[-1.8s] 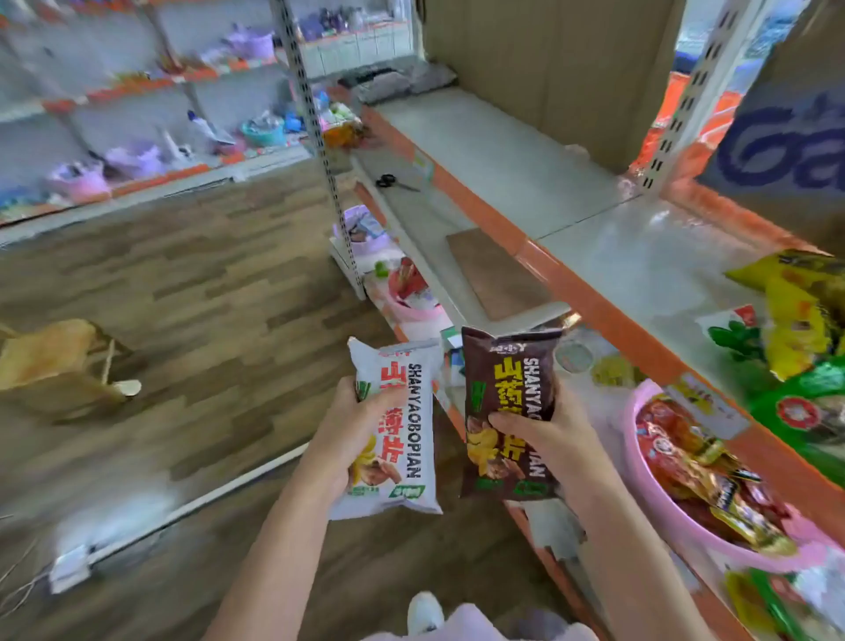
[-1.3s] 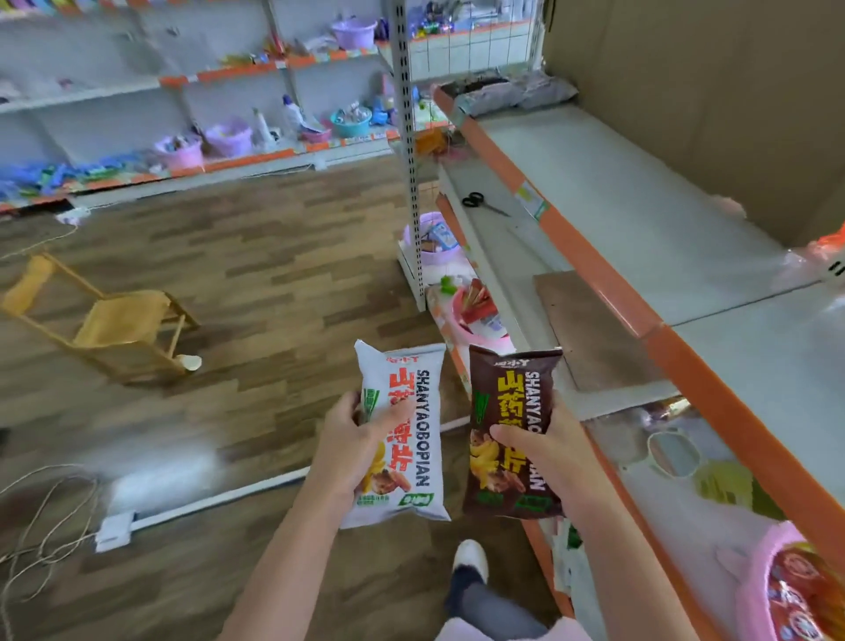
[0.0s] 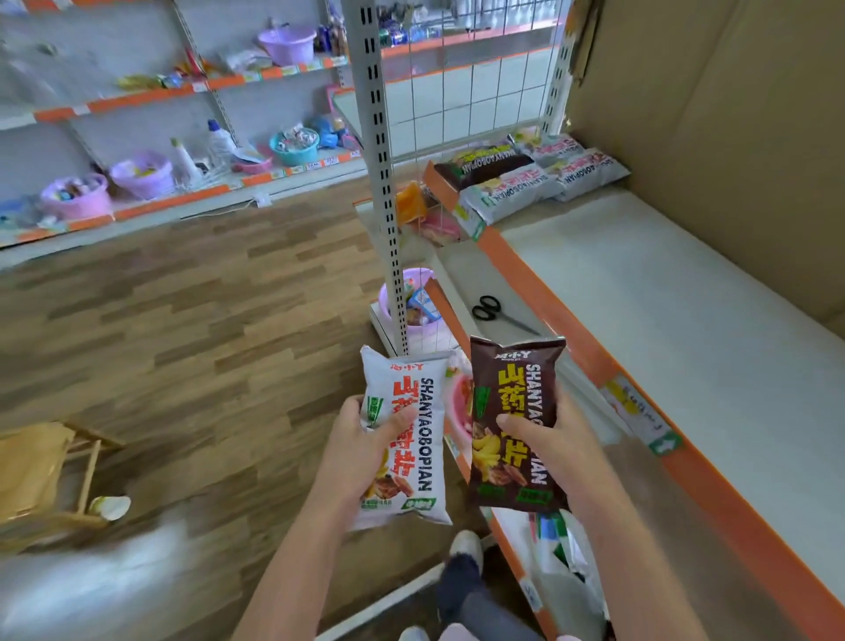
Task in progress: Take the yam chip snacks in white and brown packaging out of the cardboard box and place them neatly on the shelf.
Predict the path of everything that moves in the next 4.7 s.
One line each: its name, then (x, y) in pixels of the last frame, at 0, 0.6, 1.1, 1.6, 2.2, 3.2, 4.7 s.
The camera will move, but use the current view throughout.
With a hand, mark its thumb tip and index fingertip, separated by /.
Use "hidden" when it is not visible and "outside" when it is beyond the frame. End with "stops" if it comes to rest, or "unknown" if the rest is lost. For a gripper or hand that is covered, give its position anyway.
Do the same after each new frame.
white yam chip bag: (404, 437) (458, 285) (522, 224) (554, 231) (587, 211) (611, 184) hidden
brown yam chip bag: (516, 423) (541, 290) (570, 261) (600, 279) (626, 251) (644, 222) hidden
left hand: (419, 406)/(398, 402) (474, 264)/(459, 258) (540, 211)/(533, 194) (573, 216)/(567, 198) (585, 228)/(600, 199) (602, 209)/(618, 187) outside
right hand: (494, 419)/(510, 384) (526, 280)/(547, 266) (563, 248)/(585, 245) (602, 260)/(654, 270) (609, 237)/(658, 236) (634, 230)/(658, 228) outside

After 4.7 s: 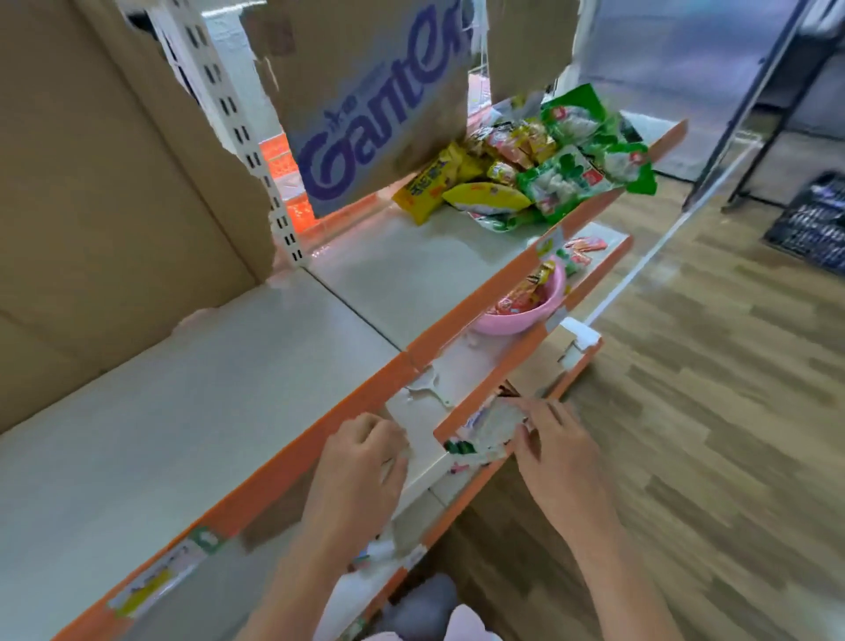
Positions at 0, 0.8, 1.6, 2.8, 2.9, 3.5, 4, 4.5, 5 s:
brown yam chip bag: hidden hidden (619, 91) (590, 115) (593, 114) (623, 52) (669, 47) (694, 152) (791, 319)
brown yam chip bag: hidden (614, 120) (614, 120) (616, 118) (618, 118) (649, 72) (657, 88) (644, 158) (664, 286)
left hand: (402, 457)/(407, 442) (558, 260)/(558, 254) (612, 155)/(608, 148) (590, 116)/(563, 120) (593, 117)/(565, 116) (615, 74)/(598, 67) (642, 78)/(627, 67) (653, 185)/(639, 189) (724, 347)/(718, 366)
right hand: (518, 427)/(512, 406) (641, 276)/(634, 259) (671, 152)/(662, 146) (603, 119)/(613, 97) (607, 118)/(617, 97) (636, 84)/(649, 57) (647, 97)/(629, 81) (650, 166)/(611, 152) (672, 301)/(640, 281)

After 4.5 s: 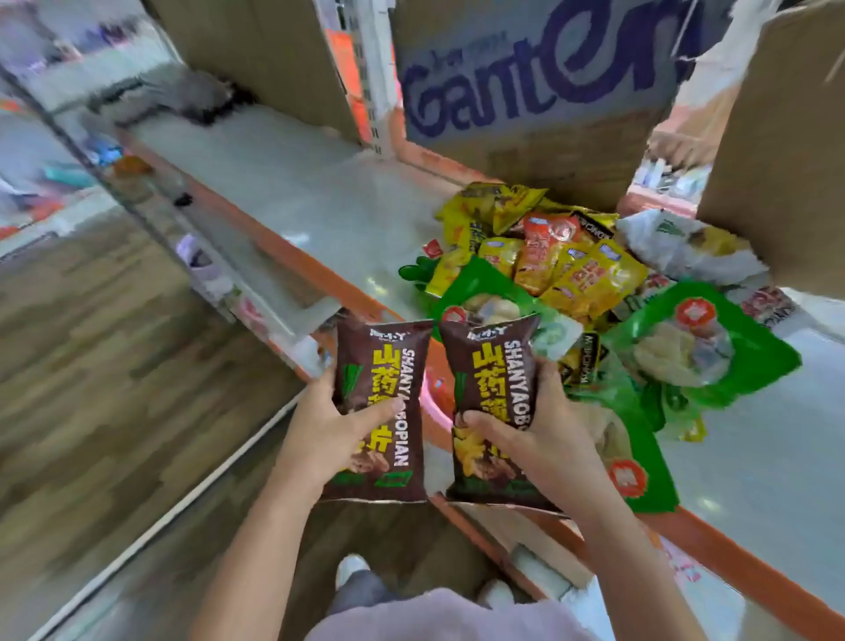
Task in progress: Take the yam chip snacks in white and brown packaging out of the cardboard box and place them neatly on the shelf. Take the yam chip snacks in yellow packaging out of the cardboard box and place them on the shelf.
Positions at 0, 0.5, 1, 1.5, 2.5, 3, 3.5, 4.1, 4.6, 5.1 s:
brown yam chip bag: (378, 411) (82, 419) (29, 345) outside (52, 142) (126, 127) (131, 118) (130, 105) (128, 102) (138, 113)
brown yam chip bag: (498, 411) (236, 390) (152, 318) (101, 257) (115, 141) (150, 133) (163, 133) (154, 121) stops
left hand: (402, 403)/(383, 374) (123, 409)/(105, 391) (61, 338)/(43, 327) (15, 267)/outside (69, 143)/(58, 133) (133, 123)/(138, 118) (139, 109)/(145, 91) (129, 112)/(148, 98) (123, 111)/(143, 93) (130, 139)/(133, 129)
right hand: (465, 412)/(509, 357) (213, 398)/(243, 366) (124, 320)/(153, 295) (71, 256)/(104, 237) (98, 136)/(124, 125) (144, 122)/(164, 124) (158, 121)/(174, 124) (148, 118)/(171, 98) (150, 118)/(171, 100) (138, 131)/(157, 131)

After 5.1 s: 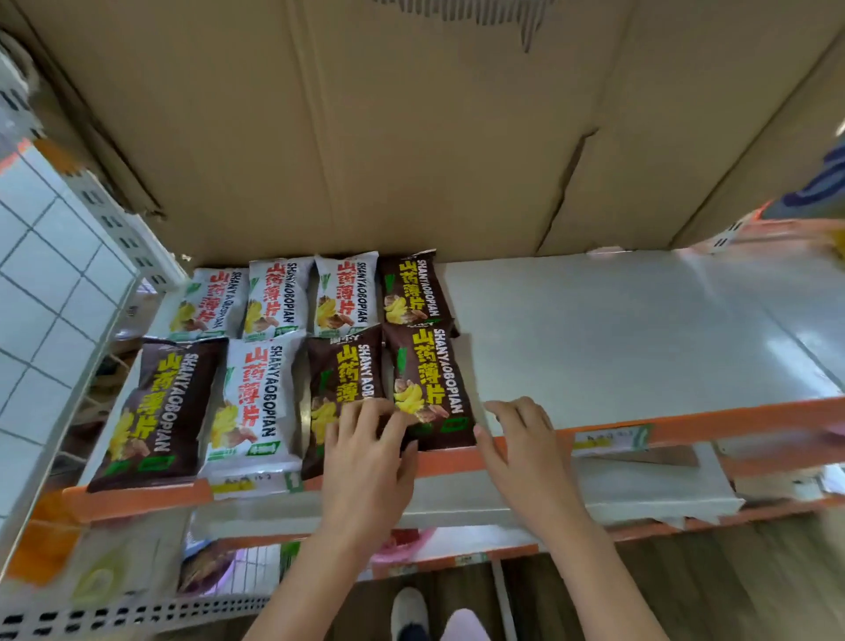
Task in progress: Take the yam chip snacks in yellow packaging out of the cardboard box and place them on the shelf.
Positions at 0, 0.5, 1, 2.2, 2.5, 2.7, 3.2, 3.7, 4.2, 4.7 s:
left hand: (410, 453)/(409, 431) (672, 529)/(676, 515) outside outside outside outside outside outside outside outside
right hand: (477, 421)/(481, 396) (814, 572)/(810, 548) outside outside outside outside outside outside outside outside

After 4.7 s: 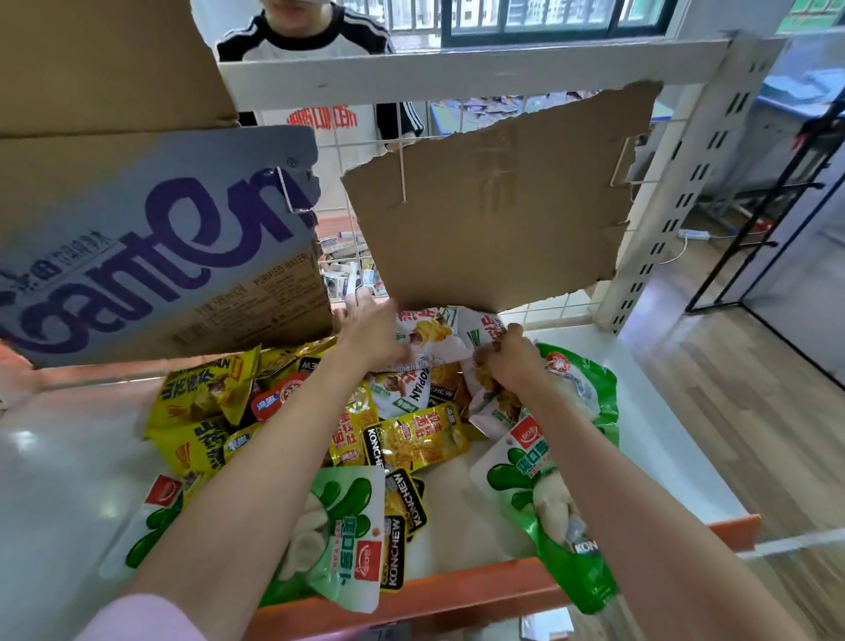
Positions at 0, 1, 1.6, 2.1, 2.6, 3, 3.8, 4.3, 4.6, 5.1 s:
white yam chip bag: (425, 337) (233, 601) outside hidden hidden hidden outside outside outside outside
white yam chip bag: (487, 370) (352, 541) outside outside outside hidden outside outside outside outside
left hand: (411, 352)/(392, 318) (227, 589)/(229, 575) outside outside unknown
right hand: (476, 346)/(501, 339) (333, 540)/(358, 468) outside outside outside outside outside outside outside outside

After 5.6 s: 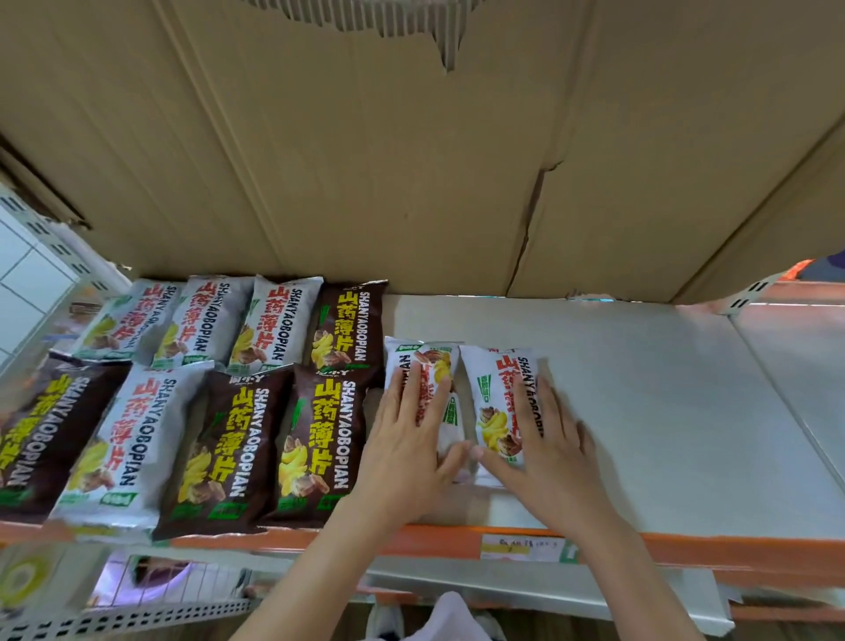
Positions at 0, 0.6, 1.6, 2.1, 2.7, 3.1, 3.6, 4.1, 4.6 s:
white yam chip bag: (422, 403) (410, 333) (549, 398) hidden hidden hidden hidden hidden hidden
white yam chip bag: (504, 412) (472, 335) (596, 386) hidden hidden hidden hidden hidden hidden
left hand: (469, 436)/(443, 368) (457, 355)/(431, 304) outside outside outside outside outside outside outside
right hand: (487, 452)/(535, 370) (461, 355)/(490, 305) outside outside outside outside outside outside outside

